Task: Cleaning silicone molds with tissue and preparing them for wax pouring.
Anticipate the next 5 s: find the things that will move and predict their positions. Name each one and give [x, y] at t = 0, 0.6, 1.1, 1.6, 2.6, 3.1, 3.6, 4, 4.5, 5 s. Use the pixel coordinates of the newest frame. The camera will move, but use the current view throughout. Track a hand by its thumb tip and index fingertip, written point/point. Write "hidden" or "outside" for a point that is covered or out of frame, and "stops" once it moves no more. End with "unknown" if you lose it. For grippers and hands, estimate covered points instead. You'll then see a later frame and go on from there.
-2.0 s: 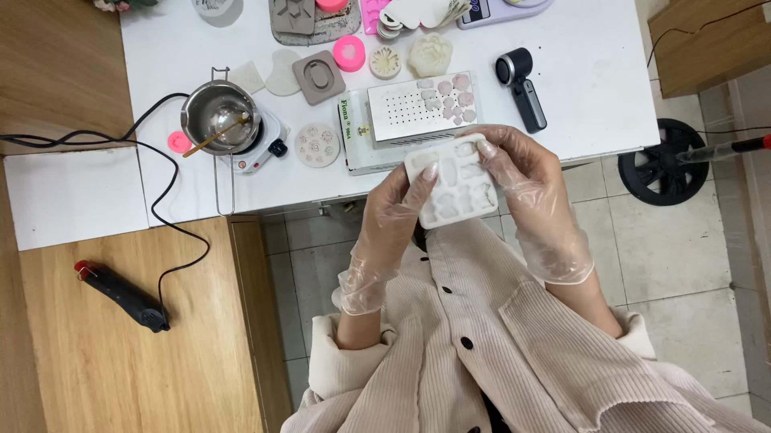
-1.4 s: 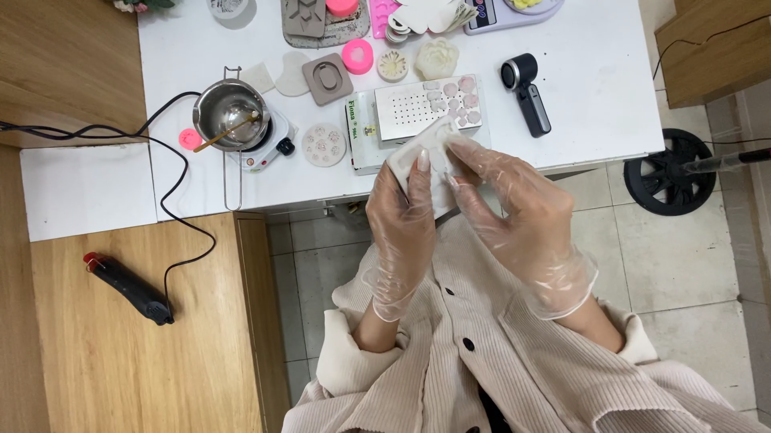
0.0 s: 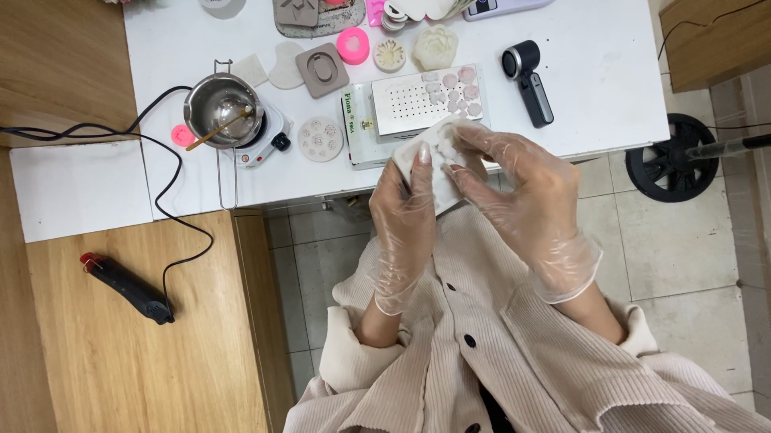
white square silicone mold: [434, 165] [427, 161] [428, 170] [404, 170] [404, 174] [435, 165] [434, 172] [434, 183] [438, 195] [439, 193]
small pale wax piece: hidden hidden [438, 162] [437, 111] stops
left hand: [425, 155]/[427, 147] [423, 155]/[423, 148] [424, 161]/[424, 158] [390, 160]/[392, 168] [382, 162]/[395, 166] [401, 165]/[419, 158] [416, 169]/[424, 158] [444, 181]/[435, 166] [445, 195]/[440, 176] [444, 195]/[437, 182]
right hand: [454, 170]/[463, 128] [445, 163]/[459, 133] [442, 173]/[452, 157] [443, 120]/[455, 111] [467, 112]/[469, 96] [470, 156]/[463, 139] [463, 175]/[470, 134] [463, 176]/[459, 146] [468, 193]/[464, 158] [461, 188]/[462, 166]

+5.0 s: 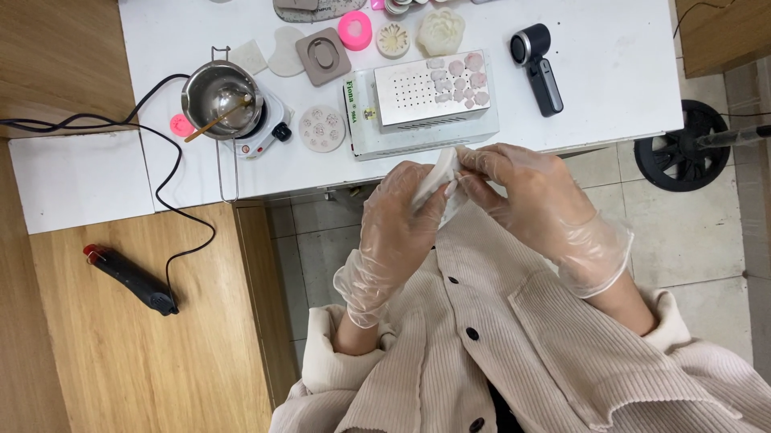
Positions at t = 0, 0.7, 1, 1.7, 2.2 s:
white square silicone mold: [442, 186] [439, 192] [446, 192] [372, 150] [341, 179]
small pale wax piece: hidden hidden [459, 158] [461, 130] [494, 88]
left hand: [447, 188]/[440, 175] [442, 182]/[436, 175] [444, 181]/[440, 174] [361, 139]/[366, 136] [320, 172]/[330, 163]
right hand: [465, 181]/[466, 159] [460, 180]/[461, 155] [467, 167]/[460, 138] [467, 128]/[463, 115] [511, 96]/[506, 82]

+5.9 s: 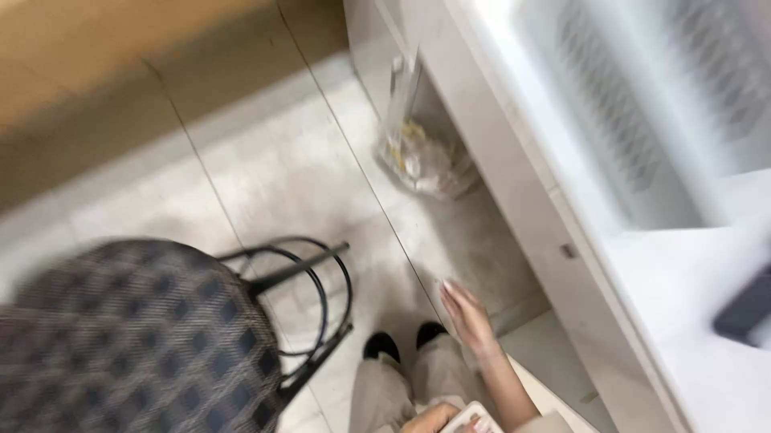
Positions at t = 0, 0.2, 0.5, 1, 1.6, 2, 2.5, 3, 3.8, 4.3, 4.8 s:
white square silicone mold: hidden outside outside outside [490, 314] [520, 305] [533, 319] [530, 315] [525, 319] [508, 314] [504, 311]
small pale wax piece: hidden hidden outside outside [574, 323] [639, 357] [641, 330] [637, 329] [636, 328] [676, 346] [725, 374]
right hand: [453, 292]/[447, 283] [473, 348]/[462, 335] outside/[539, 414] outside [552, 304]/[589, 303] [628, 346]/[687, 368] [623, 319]/[664, 321] [619, 319]/[657, 328] [598, 334]/[633, 328] [576, 357]/[668, 326] [584, 367]/[715, 352]

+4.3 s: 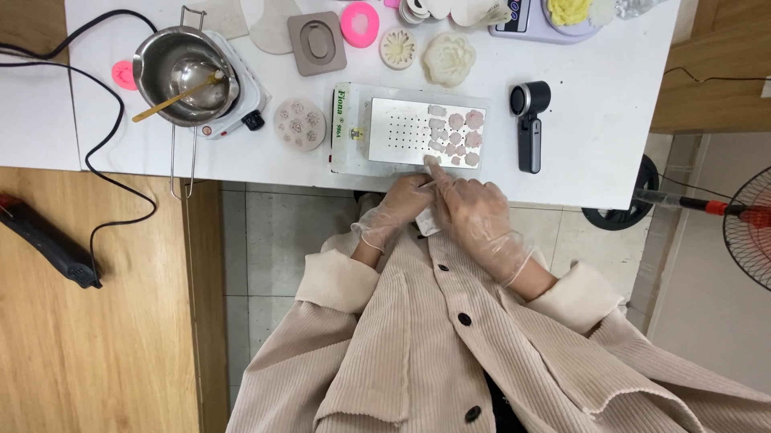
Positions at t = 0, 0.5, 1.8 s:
white square silicone mold: [428, 216] [427, 218] [405, 78]
small pale wax piece: [431, 160] [451, 153] [476, 114]
left hand: [441, 185]/[443, 186] [436, 192]/[439, 190] [400, 25]/[389, 48]
right hand: [436, 197]/[432, 156] [444, 197]/[454, 149] [574, 283]/[575, 275]

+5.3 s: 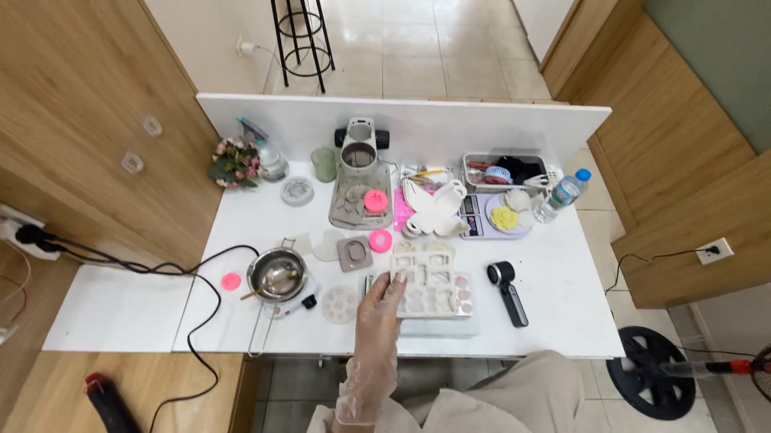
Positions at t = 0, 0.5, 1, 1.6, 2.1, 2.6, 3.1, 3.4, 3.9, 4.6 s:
white square silicone mold: [423, 279] [458, 324] [461, 319] [452, 318] [446, 312] [447, 310] [443, 324] [444, 331] [428, 359] [426, 358]
left hand: [400, 278]/[399, 274] [454, 325]/[449, 302] [454, 317]/[454, 302] [445, 314]/[453, 307] [440, 309]/[446, 302] [440, 315]/[444, 309] [442, 320]/[442, 315] [430, 319]/[436, 315] [423, 349]/[429, 347] [421, 349]/[420, 344]

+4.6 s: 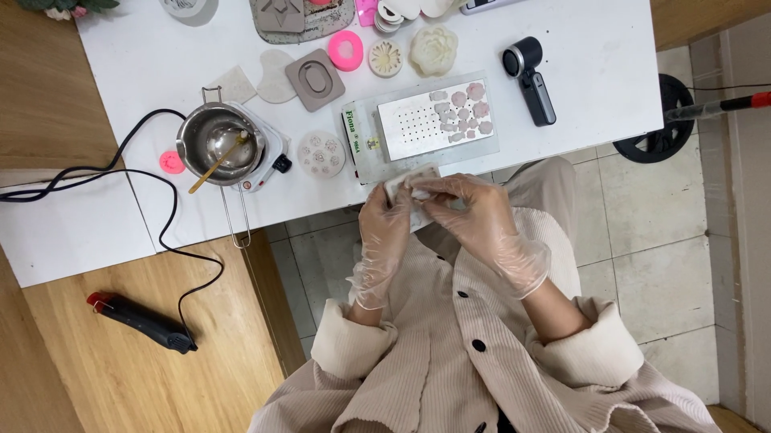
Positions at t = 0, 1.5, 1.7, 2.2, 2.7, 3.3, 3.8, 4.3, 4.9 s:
white square silicone mold: [413, 196] [388, 198] [388, 198] [392, 191] [436, 179] [479, 149] [506, 149] [487, 173] [484, 174]
small pale rectangular wax piece: [419, 192] [436, 135] [437, 135] [441, 143] stops
left hand: [405, 183]/[402, 175] [374, 184]/[380, 189] [374, 184]/[379, 189] [368, 179]/[377, 179] [414, 165]/[420, 161] [462, 184]/[453, 156] [486, 191]/[471, 159] [479, 204]/[476, 184] [474, 195]/[466, 174]
right hand: [427, 208]/[420, 182] [442, 143]/[440, 134] [444, 144]/[444, 134] [484, 120]/[481, 101] [477, 176]/[476, 136] [502, 175]/[508, 137] [504, 194]/[528, 170] [508, 198]/[525, 163] [500, 191]/[515, 156]

